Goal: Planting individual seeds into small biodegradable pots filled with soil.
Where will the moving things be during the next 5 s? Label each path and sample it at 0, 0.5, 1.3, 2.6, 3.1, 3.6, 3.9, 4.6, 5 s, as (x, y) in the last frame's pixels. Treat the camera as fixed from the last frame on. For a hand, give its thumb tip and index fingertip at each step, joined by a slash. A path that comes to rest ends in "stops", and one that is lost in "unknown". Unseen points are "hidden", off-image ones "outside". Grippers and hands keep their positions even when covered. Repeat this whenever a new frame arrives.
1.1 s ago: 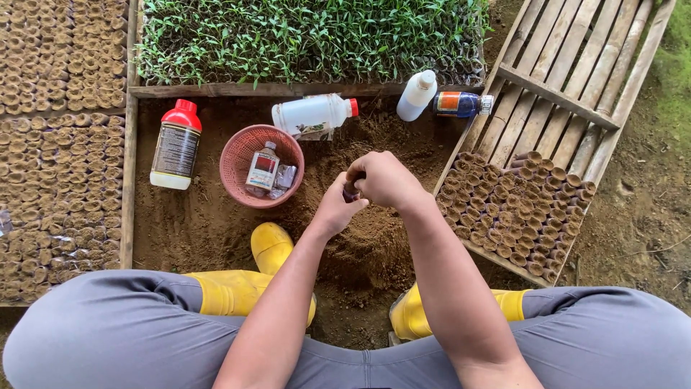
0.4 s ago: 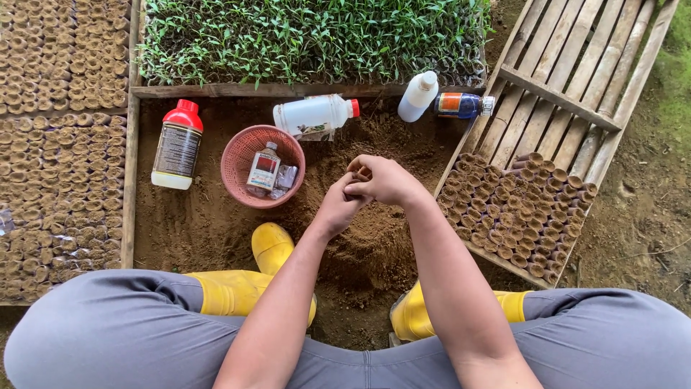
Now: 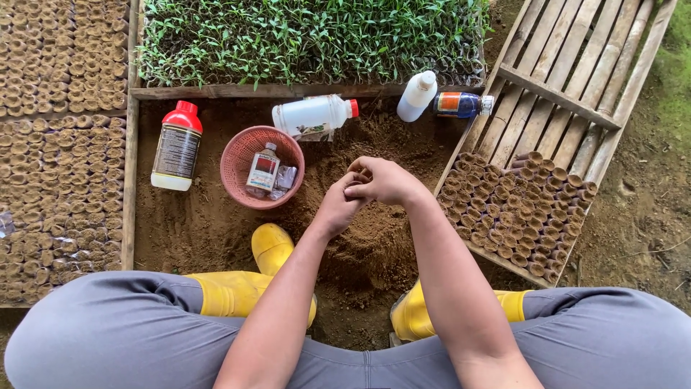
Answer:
left hand: (375, 197)/(376, 183) (369, 186)/(364, 178) (369, 194)/(363, 174) (366, 190)/(368, 178) (368, 193)/(372, 179) (371, 195)/(375, 182) (375, 197)/(375, 180) (364, 194)/(366, 177) (361, 190)/(359, 179)
right hand: (343, 194)/(346, 175) (373, 175)/(365, 180) (365, 218)/(364, 213) (355, 177)/(354, 166) (345, 191)/(347, 169) (345, 190)/(345, 169) (348, 187)/(348, 163) (355, 184)/(353, 164) (352, 176)/(350, 161)

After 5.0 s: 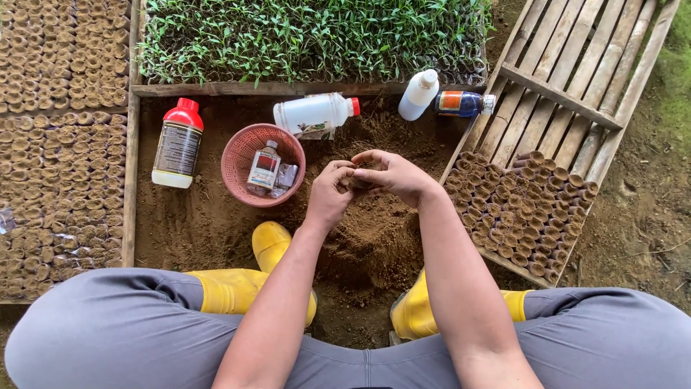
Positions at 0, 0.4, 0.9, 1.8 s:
right hand: (354, 174)/(351, 159) (352, 180)/(352, 158) (351, 182)/(350, 160) (363, 154)/(355, 167)

